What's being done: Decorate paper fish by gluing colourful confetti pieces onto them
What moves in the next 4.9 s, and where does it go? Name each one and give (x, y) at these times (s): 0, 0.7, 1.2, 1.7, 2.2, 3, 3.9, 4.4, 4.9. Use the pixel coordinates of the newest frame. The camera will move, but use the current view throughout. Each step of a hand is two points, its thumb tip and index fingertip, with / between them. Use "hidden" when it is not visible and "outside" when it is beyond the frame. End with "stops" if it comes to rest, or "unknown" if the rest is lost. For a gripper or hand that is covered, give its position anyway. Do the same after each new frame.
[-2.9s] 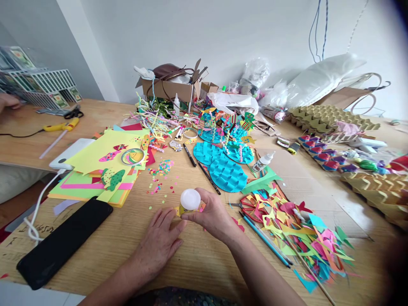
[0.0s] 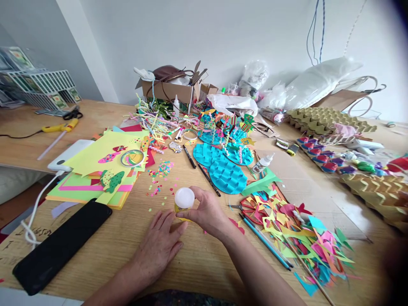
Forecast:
white glue bottle with yellow label: (184, 201) (194, 195) (185, 194) (198, 199) (204, 200) (193, 201) (224, 190) (204, 200) (199, 177)
left hand: (180, 238)/(188, 225) (177, 238)/(187, 226) (177, 238)/(188, 224) (177, 237)/(187, 225) (177, 237)/(187, 225) (177, 237)/(187, 225) (177, 232)/(183, 221) (200, 218)/(196, 193) (204, 186)/(199, 176)
right hand: (176, 213)/(182, 204) (186, 206)/(193, 199) (177, 207)/(184, 197) (190, 212)/(196, 203) (194, 212)/(198, 203) (186, 211)/(191, 205) (228, 187)/(226, 186) (213, 193)/(207, 194) (222, 202)/(219, 201)

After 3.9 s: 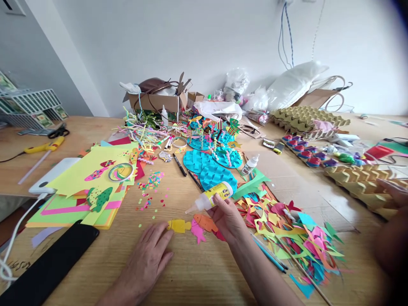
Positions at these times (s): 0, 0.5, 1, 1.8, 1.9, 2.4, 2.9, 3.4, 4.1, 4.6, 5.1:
white glue bottle with yellow label: (211, 197) (191, 210) (186, 186) (200, 186) stops
left hand: (169, 247)/(174, 233) (190, 229)/(184, 203) (192, 195)/(188, 185) (179, 190)/(184, 182) (160, 185)/(164, 185) (142, 195)/(144, 198) (137, 191)/(140, 196) (139, 190)/(142, 193) (148, 187)/(152, 190) (138, 190)/(139, 195) (142, 194)/(143, 197)
right hand: (215, 194)/(214, 192) (199, 202)/(195, 203) (209, 210)/(207, 209) (223, 203)/(222, 201) (224, 203)/(223, 201) (221, 206)/(219, 204) (218, 208)/(217, 207) (217, 208)/(216, 208) stops

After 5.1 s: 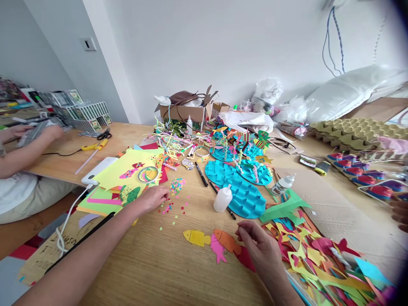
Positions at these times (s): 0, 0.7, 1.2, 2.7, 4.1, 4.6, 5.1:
left hand: (164, 198)/(165, 201) (165, 196)/(163, 196) (174, 208)/(171, 207) (177, 227)/(183, 232) (179, 237)/(188, 240) stops
right hand: (241, 229)/(237, 228) (240, 229)/(237, 228) (216, 234)/(212, 240) (201, 223)/(197, 226) (195, 228)/(196, 232) stops

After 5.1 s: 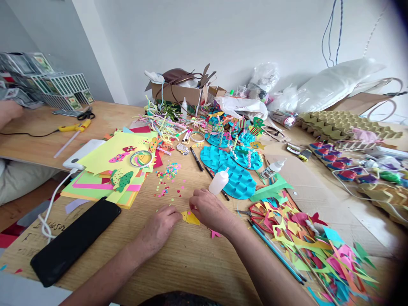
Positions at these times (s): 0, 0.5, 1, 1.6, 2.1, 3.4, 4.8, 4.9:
left hand: (175, 218)/(184, 221) (175, 218)/(184, 221) (175, 218)/(185, 221) (160, 197)/(161, 195) (164, 206)/(169, 208) (158, 202)/(161, 207) (156, 181)/(160, 185) (157, 181)/(160, 185)
right hand: (193, 207)/(192, 211) (190, 211)/(189, 213) (191, 212)/(190, 213) (200, 218)/(198, 224) (215, 225)/(208, 227) stops

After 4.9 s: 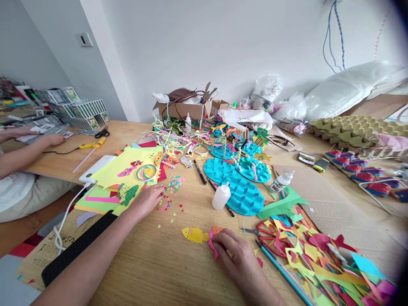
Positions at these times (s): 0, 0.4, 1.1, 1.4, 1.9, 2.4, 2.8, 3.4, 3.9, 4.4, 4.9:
left hand: (160, 195)/(164, 198) (162, 194)/(162, 200) (163, 188)/(166, 190) (168, 191)/(172, 193) (165, 186)/(168, 189) (161, 185)/(164, 188) (158, 188)/(165, 189) (153, 195)/(158, 201) (150, 196)/(157, 200) (152, 208)/(166, 203) (152, 201)/(164, 197)

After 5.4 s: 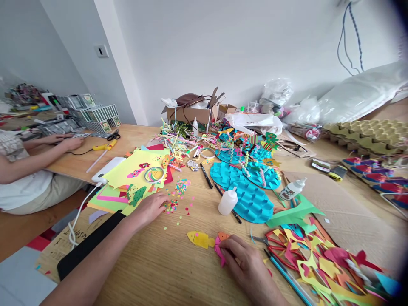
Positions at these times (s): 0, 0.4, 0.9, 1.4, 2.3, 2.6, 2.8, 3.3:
left hand: (164, 206)/(170, 205) (169, 202)/(170, 206) (168, 200)/(168, 205) (165, 200)/(169, 204) (169, 196)/(171, 201) stops

